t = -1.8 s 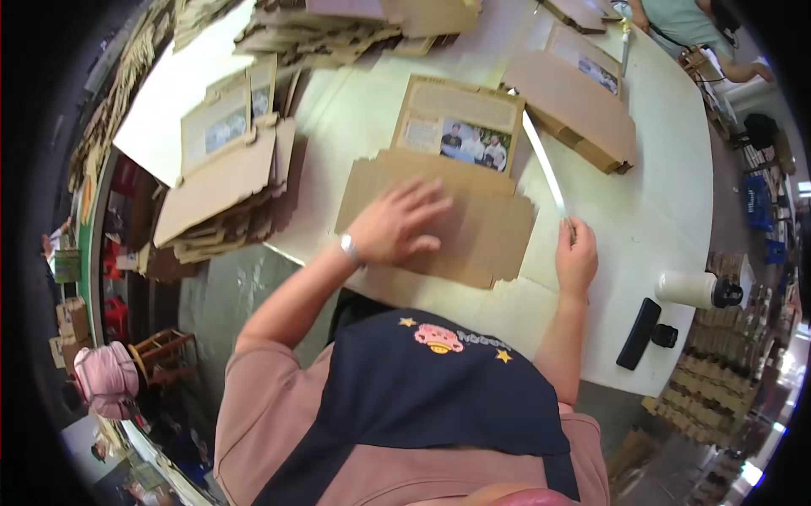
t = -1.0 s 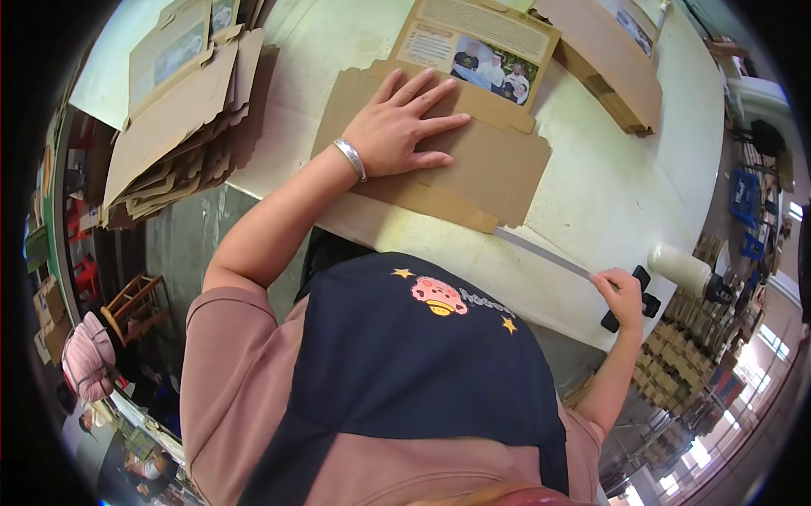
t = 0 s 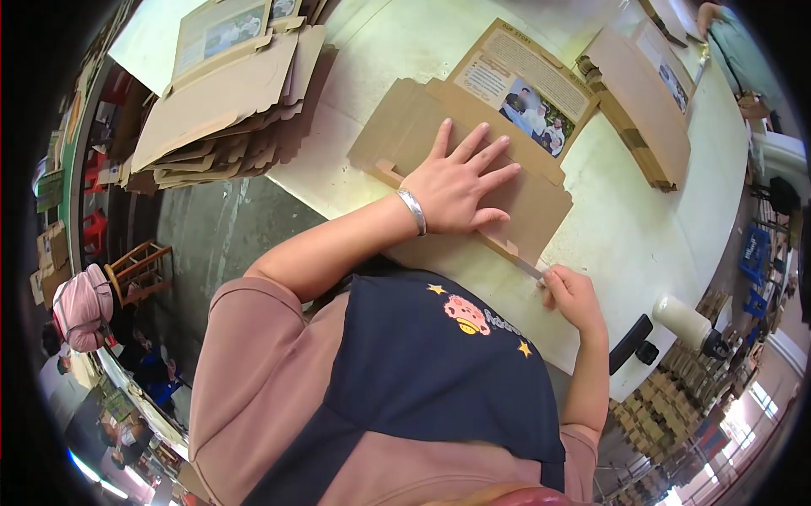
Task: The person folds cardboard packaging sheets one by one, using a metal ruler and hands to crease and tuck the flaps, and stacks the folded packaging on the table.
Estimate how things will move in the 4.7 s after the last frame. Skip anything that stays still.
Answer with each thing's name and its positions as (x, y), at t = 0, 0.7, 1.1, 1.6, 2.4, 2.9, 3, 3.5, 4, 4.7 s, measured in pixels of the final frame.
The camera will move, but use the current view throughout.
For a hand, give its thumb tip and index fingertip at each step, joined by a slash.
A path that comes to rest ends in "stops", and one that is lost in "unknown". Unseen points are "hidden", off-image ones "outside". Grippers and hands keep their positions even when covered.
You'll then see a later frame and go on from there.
metal ruler: (522, 264) (588, 296) (574, 272) (557, 227) (551, 232) (548, 229) (548, 226) (550, 227) (553, 226) (545, 168)
printed cardboard packaging sheet: (479, 154) (481, 194) (481, 190) (482, 179) (479, 187) (460, 218) (455, 225) (462, 213) (462, 207) (430, 56)
left hand: (502, 216)/(512, 165) (484, 207)/(498, 150) (472, 200)/(503, 134) (473, 200)/(506, 133) (489, 174)/(503, 127) (437, 78)/(419, 131) (470, 124)/(434, 158) (539, 171)/(547, 133) (538, 155)/(561, 118) (398, 131)/(440, 108)
right hand: (545, 273)/(542, 287) (624, 343)/(628, 341) (611, 320)/(616, 321) (575, 247)/(584, 256) (561, 252)/(569, 246) (558, 245)/(567, 244) (558, 240)/(572, 235) (553, 240)/(567, 233) (559, 238)/(570, 238) (578, 241)/(576, 244)

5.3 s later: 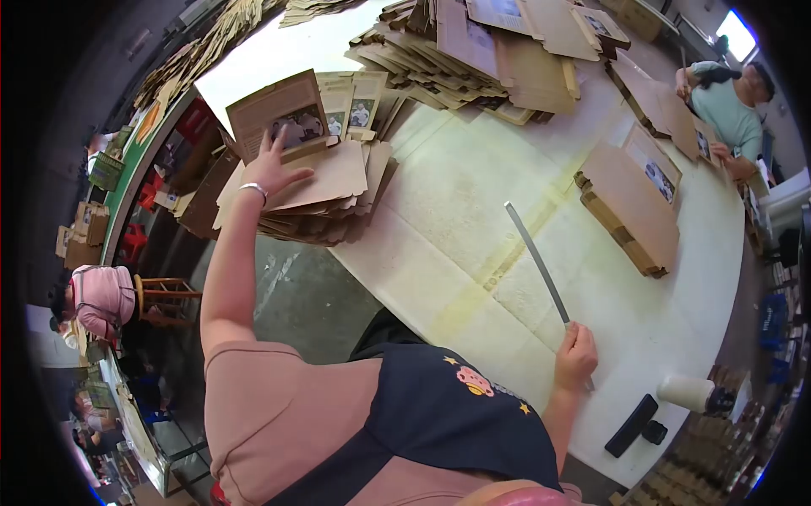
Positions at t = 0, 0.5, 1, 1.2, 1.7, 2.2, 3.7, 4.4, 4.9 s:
metal ruler: (547, 281) (548, 287) (549, 295) (553, 301) (564, 308) (584, 306) (525, 344) (590, 372) (565, 343)
printed cardboard packaging sheet: (291, 154) (312, 151) (303, 149) stops
printed cardboard packaging sheet: (636, 196) (636, 196) (636, 196) (637, 198) (540, 216) (476, 246) (483, 250) (472, 266) (472, 277)
left hand: (310, 169)/(289, 132) (314, 175)/(312, 130) (599, 240)/(628, 222) (612, 226)/(632, 206) (494, 245)/(540, 240) (476, 286)/(495, 248) (503, 306)/(509, 267) (483, 323)/(499, 282) (466, 285)/(495, 233)
right hand: (573, 323)/(571, 328) (573, 324)/(572, 328) (575, 324)/(574, 330) (573, 323)/(573, 332) (574, 323)/(575, 328) (605, 356)/(608, 356) (541, 347)/(545, 360) (620, 403)/(626, 403) (606, 379)/(614, 380)

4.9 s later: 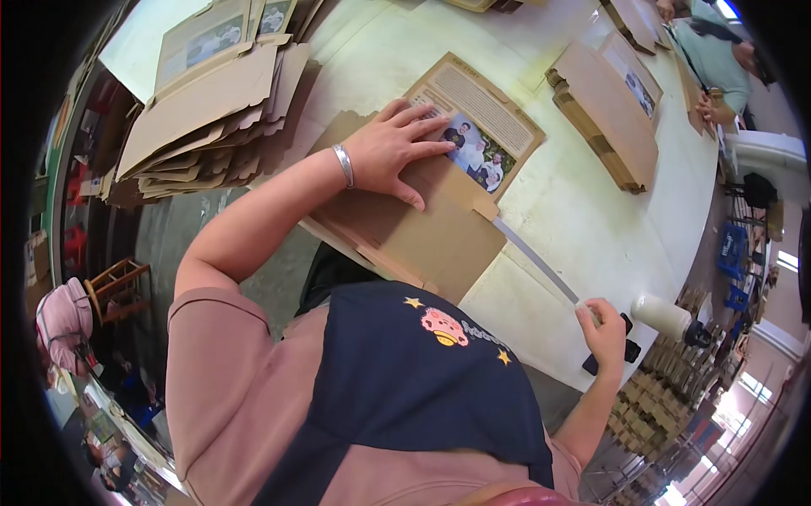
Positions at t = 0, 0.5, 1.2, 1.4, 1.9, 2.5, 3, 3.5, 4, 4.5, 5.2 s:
metal ruler: (539, 262) (519, 235) (510, 233) (515, 235) (510, 236) (513, 230) (511, 229) (540, 223) (515, 182) (509, 186) (514, 210)
printed cardboard packaging sheet: (424, 190) (422, 188) (419, 186) (420, 192) (406, 192) (413, 220) (417, 223) (494, 144) (179, 79) (197, 95) (204, 85)
right hand: (586, 305)/(594, 305) (546, 265)/(560, 275) (524, 264)/(521, 277) (524, 258)/(529, 251) (525, 252)/(529, 249) (519, 243)/(536, 234) (520, 242)/(538, 239) (550, 241)/(549, 244) (550, 240)/(548, 244) (546, 238)/(546, 243) (542, 240)/(543, 247)

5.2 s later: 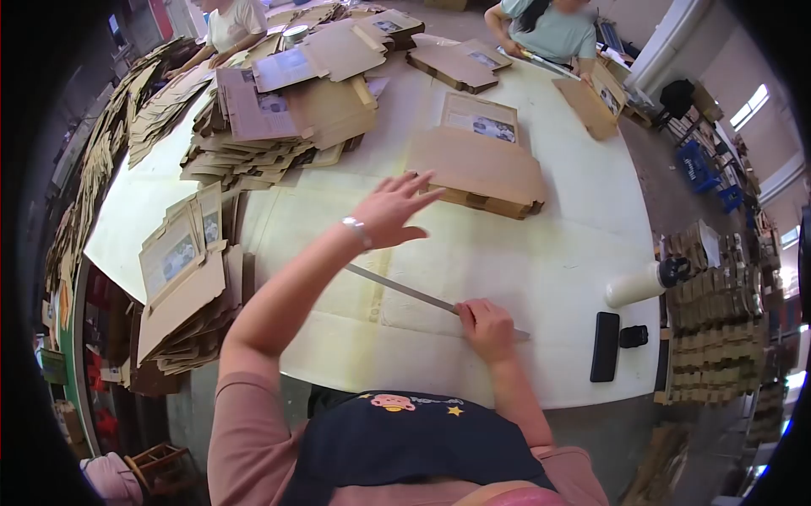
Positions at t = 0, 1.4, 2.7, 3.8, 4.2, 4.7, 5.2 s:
metal ruler: (424, 297) (493, 317) (446, 344) (496, 327) (487, 325) (441, 307) (449, 312)
printed cardboard packaging sheet: (476, 154) (371, 282) (371, 286) (379, 320) stops
left hand: (423, 236)/(440, 191) (379, 315)/(387, 283) (390, 332)/(378, 293) (367, 325)/(364, 269) stops
right hand: (459, 306)/(467, 310) (543, 326)/(554, 327) (464, 337)/(474, 346) (551, 343)/(548, 330) (540, 338)/(538, 325) (460, 311)/(449, 299) (463, 324)/(472, 323)

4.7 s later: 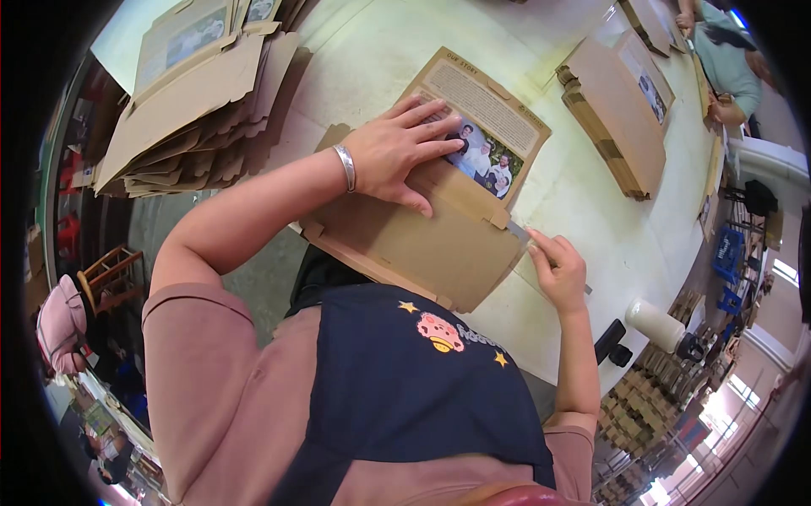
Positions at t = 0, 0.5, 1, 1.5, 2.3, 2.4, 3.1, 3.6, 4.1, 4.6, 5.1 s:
metal ruler: (518, 231) (518, 239) (516, 243) (519, 234) (522, 234) (524, 234) (541, 183) (530, 181) (528, 187) (524, 214) (530, 224)
printed cardboard packaging sheet: (433, 192) (428, 197) (432, 201) (419, 241) (417, 224) (426, 235) (473, 75) (170, 93) (186, 93) (186, 79) (186, 79)
left hand: (425, 210)/(460, 140) (425, 211)/(461, 142) (439, 58)/(424, 40) (433, 175)/(405, 183) (511, 173)/(522, 135) (519, 176)/(540, 141) (430, 180)/(459, 161) (185, 134)/(177, 133) (227, 88)/(200, 53) (339, 31)/outside (590, 140)/(617, 129)
right hand: (534, 249)/(533, 231) (528, 263)/(533, 264) (528, 261)/(533, 250) (528, 244)/(546, 234) (525, 244)/(541, 237) (532, 245)/(542, 241) (563, 249)/(560, 249) (558, 246)/(556, 248) (556, 243)/(553, 245) (553, 250)/(552, 258) (554, 248)/(552, 255)

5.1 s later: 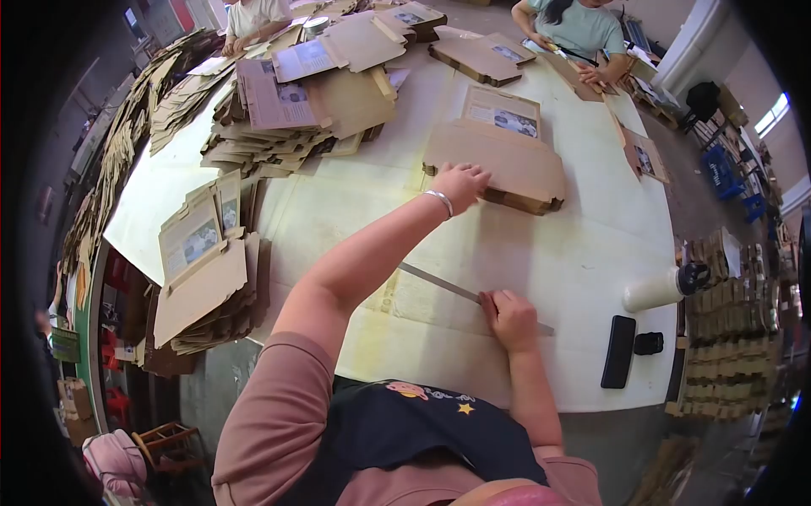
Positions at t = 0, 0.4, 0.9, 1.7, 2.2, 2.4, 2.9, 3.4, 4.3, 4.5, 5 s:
metal ruler: (454, 288) (465, 280) (494, 246) (483, 335) (458, 334) (456, 336) (472, 334) (533, 323) (456, 306) (453, 306) (457, 312)
printed cardboard packaging sheet: (497, 152) (444, 168) (372, 266) (382, 270) (383, 266) (377, 269) (380, 268) (384, 302) (379, 307) stops
left hand: (476, 199)/(490, 174) (400, 230)/(429, 207) (373, 316)/(375, 296) (397, 298)/(403, 266) (401, 315)/(396, 282) (400, 313)/(394, 281) (399, 301)/(392, 265) (393, 305)/(382, 259) (381, 323)/(386, 273) stops
right hand: (483, 295)/(491, 301) (489, 292)/(495, 298) (523, 284)/(528, 287) (522, 335)/(530, 332) (477, 339)/(483, 329) (474, 337)/(482, 341) (508, 332)/(517, 339) (579, 336)/(585, 332) (474, 310)/(486, 310) (472, 303)/(486, 307) (473, 324)/(474, 314)

